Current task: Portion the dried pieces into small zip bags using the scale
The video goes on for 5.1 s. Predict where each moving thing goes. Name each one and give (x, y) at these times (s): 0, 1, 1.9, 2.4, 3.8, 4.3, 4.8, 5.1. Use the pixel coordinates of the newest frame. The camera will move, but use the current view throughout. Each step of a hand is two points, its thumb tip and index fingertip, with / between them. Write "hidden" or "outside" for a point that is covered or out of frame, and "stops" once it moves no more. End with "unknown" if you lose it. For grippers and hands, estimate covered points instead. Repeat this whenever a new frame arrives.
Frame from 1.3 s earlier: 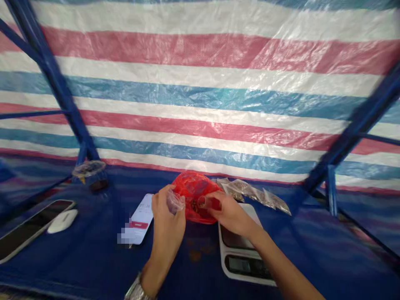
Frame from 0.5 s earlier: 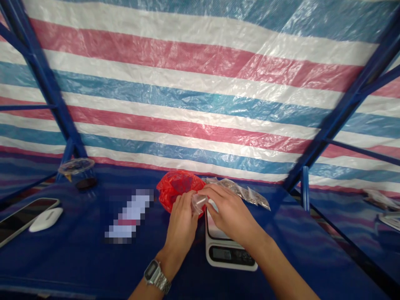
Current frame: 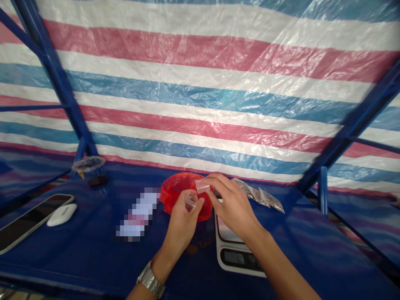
red plastic bag of dried pieces: (182, 192) (182, 192) (195, 188) (191, 188) (191, 192) stops
small clear measuring cup: (202, 185) (204, 193) (200, 192) (198, 191) (198, 197) (192, 191) (185, 193) (193, 193)
small clear zip bag: (191, 201) (189, 218) (177, 202) (181, 204) (172, 201) (183, 202) (182, 203) (178, 202)
left hand: (202, 196)/(198, 193) (197, 210)/(191, 212) (177, 209)/(175, 196) (185, 213)/(181, 199) (180, 200)/(174, 195) (186, 202)/(187, 195) (188, 201)/(187, 194) (183, 205)/(182, 197)
right hand: (209, 189)/(200, 184) (209, 196)/(207, 192) (212, 193)/(206, 192) (207, 192)/(197, 191) (207, 205)/(194, 199) (199, 197)/(190, 190) (196, 190)/(182, 193) (202, 196)/(193, 191)

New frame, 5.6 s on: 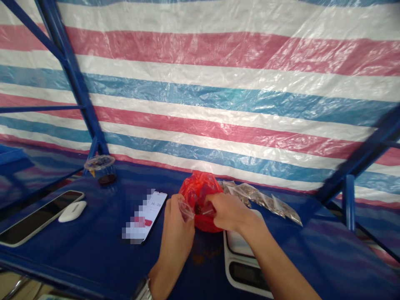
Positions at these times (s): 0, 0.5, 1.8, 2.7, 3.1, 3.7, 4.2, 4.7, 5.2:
small clear measuring cup: (207, 208) (209, 203) (208, 202) (193, 202) (205, 199) stops
small clear zip bag: (186, 209) (188, 209) (180, 203) (191, 207) (185, 211) (204, 218) (254, 232) stops
left hand: (187, 212)/(187, 203) (192, 216)/(191, 206) (184, 203)/(181, 198) (199, 202)/(198, 197) (190, 216)/(192, 207) (206, 220)/(204, 196) (247, 239)/(233, 200) (211, 217)/(217, 211) (194, 201)/(199, 202)
right hand: (218, 217)/(208, 212) (221, 215)/(210, 206) (215, 208)/(208, 202) (203, 199)/(185, 195) (211, 202)/(200, 197) (213, 231)/(210, 230) (261, 213)/(254, 209) (292, 218)/(281, 212) (287, 221)/(275, 217)

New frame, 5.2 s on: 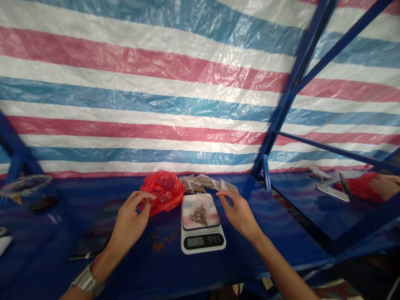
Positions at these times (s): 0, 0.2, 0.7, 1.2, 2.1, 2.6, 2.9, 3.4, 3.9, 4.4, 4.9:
red plastic bag of dried pieces: (162, 191) (162, 191) (162, 191) (162, 191) (162, 191) (162, 191) (162, 191) (162, 191) (159, 206) (153, 204) (157, 208)
small clear measuring cup: (166, 197) (166, 197) (166, 197) (166, 197) (165, 197) (219, 200) (229, 205) (227, 210) stops
small clear zip bag: (199, 213) (199, 213) (199, 212) (195, 205) (207, 180) (255, 173) (261, 175) (257, 178) (164, 186) (160, 193) (161, 193)
left hand: (149, 200)/(155, 200) (156, 203)/(161, 204) (170, 207)/(176, 210) (194, 210)/(199, 204) (166, 198)/(171, 194) (226, 208)/(221, 199) (238, 219)/(230, 208) (158, 175)/(149, 166) (154, 200)/(151, 185) (135, 207)/(137, 188) (155, 200)/(156, 180)
right hand: (221, 196)/(216, 195) (221, 196)/(215, 196) (208, 194)/(206, 194) (204, 192)/(202, 195) (213, 184)/(214, 185) (256, 181)/(254, 182) (264, 184)/(259, 184) (261, 182)/(257, 183) (172, 186)/(170, 191) (174, 190)/(173, 195) (169, 185)/(165, 190)

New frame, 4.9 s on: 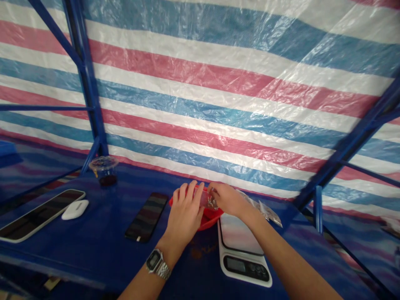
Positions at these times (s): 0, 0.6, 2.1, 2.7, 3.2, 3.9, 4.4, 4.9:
small clear zip bag: (209, 198) (203, 196) (274, 208) (281, 235) stops
small clear zip bag: (271, 215) (271, 215) (271, 215) (270, 212) (271, 211) (257, 246) (254, 255) (245, 227)
left hand: (200, 203)/(204, 184) (204, 202)/(199, 188) (219, 204)/(221, 188) (229, 236)/(244, 236) (235, 229)/(238, 226) (267, 239)/(262, 250) (261, 249)/(253, 258) (241, 217)/(240, 227)
right hand: (213, 192)/(208, 196) (212, 193)/(208, 191) (286, 218)/(281, 212) (279, 216)/(274, 209) (279, 217)/(277, 217) (268, 248)/(265, 251) (263, 256)/(271, 269) (271, 233)/(258, 222)

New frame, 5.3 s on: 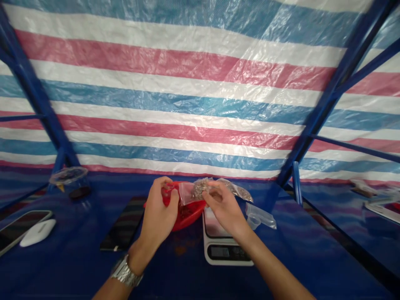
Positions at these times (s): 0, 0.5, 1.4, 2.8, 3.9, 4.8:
small clear zip bag: (193, 192) (186, 193) (190, 189) (246, 194) (278, 213) (278, 213)
small clear zip bag: (242, 194) (242, 194) (242, 194) (242, 194) (218, 205) (225, 218)
left hand: (174, 190)/(172, 183) (185, 205)/(182, 189) (186, 197)/(183, 180) (193, 200)/(193, 190) (222, 205)/(219, 217) (224, 218)/(213, 230)
right hand: (203, 191)/(205, 185) (188, 193)/(186, 192) (201, 189)/(195, 184) (241, 194)/(241, 192) (225, 220)/(221, 224) (228, 217)/(235, 224)

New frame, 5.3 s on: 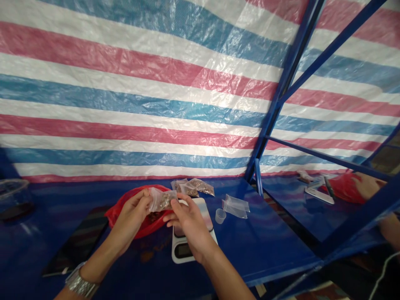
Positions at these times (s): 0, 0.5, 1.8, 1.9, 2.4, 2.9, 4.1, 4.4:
small clear zip bag: (161, 200) (153, 195) (214, 184) (234, 191) (229, 200) (236, 200) stops
small clear zip bag: (202, 187) (202, 187) (202, 187) (202, 187) (202, 187) (202, 186) (140, 205) (139, 206)
left hand: (157, 193)/(155, 199) (155, 207)/(151, 189) (152, 203)/(149, 184) (150, 204)/(148, 186) (159, 203)/(158, 187) (155, 203)/(156, 190) (133, 196)/(133, 206) (134, 196)/(135, 208)
right hand: (171, 198)/(175, 196) (156, 201)/(159, 186) (224, 183)/(227, 178) (242, 191)/(245, 187) (232, 203)/(226, 200) (213, 188)/(209, 184) (178, 205)/(173, 204) (167, 204)/(170, 202)

